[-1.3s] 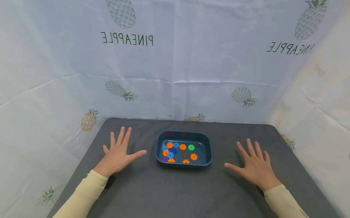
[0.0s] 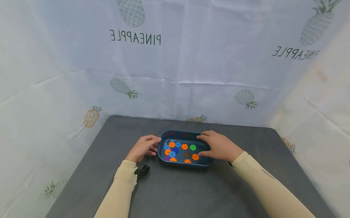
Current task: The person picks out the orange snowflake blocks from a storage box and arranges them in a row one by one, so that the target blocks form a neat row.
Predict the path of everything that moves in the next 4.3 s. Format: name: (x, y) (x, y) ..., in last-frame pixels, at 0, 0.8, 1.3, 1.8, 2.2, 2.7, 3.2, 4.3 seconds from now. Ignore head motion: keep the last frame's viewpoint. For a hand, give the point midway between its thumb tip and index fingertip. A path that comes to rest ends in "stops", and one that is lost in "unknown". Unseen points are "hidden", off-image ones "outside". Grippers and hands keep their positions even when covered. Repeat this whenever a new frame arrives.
orange snowflake block: (196, 157) (196, 157) (195, 156) (194, 154) (194, 152) (194, 149) (199, 142) (216, 145)
right hand: (199, 148) (193, 159) (193, 160) (192, 158) (192, 157) (194, 152) (198, 146) (216, 146)

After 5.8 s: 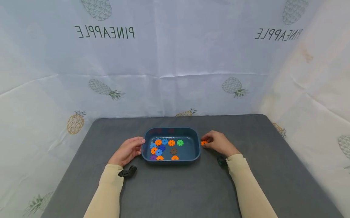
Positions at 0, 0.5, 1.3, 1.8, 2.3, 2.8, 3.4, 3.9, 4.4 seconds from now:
orange snowflake block: (175, 158) (175, 158) (175, 158) (170, 158) (171, 158) (170, 157) (171, 145) (179, 137) (202, 135)
right hand: (203, 144) (198, 137) (171, 154) (170, 160) (169, 161) (170, 159) (171, 148) (179, 139) (202, 136)

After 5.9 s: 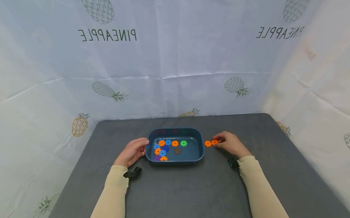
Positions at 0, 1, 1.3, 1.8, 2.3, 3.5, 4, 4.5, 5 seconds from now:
orange snowflake block: (175, 144) (175, 144) (175, 144) (175, 144) (172, 144) (172, 138) (178, 132) (189, 130) (212, 135)
right hand: (214, 144) (214, 139) (201, 132) (175, 140) (171, 147) (172, 142) (175, 136) (188, 132) (212, 136)

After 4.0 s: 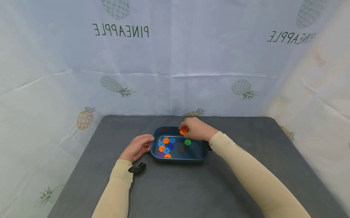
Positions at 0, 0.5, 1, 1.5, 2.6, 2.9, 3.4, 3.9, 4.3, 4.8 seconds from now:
orange snowflake block: (184, 131) (195, 130) (217, 135) (226, 140) (225, 143) stops
right hand: (181, 134) (194, 131) (217, 136) (226, 141) (225, 143) (225, 140) (195, 134) (165, 139) (161, 144) (162, 143)

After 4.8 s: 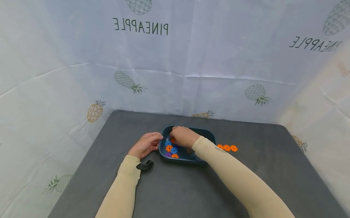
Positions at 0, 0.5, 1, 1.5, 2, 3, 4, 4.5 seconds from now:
orange snowflake block: (173, 140) (173, 139) (173, 139) (181, 136) (198, 133) (242, 144) (243, 147) (242, 148)
right hand: (171, 143) (172, 142) (171, 142) (178, 140) (197, 135) (241, 145) (242, 148) (242, 144)

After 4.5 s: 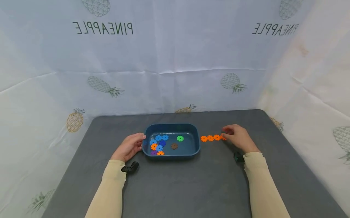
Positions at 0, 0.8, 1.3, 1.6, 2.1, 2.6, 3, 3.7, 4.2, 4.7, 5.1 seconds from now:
orange snowflake block: (160, 153) (160, 153) (160, 153) (160, 154) (159, 153) (159, 147) (162, 141) (181, 130) (212, 126) (229, 132) (231, 135)
right hand: (223, 134) (167, 139) (155, 155) (155, 155) (154, 155) (156, 150) (158, 145) (179, 132) (212, 128) (229, 133) (231, 135)

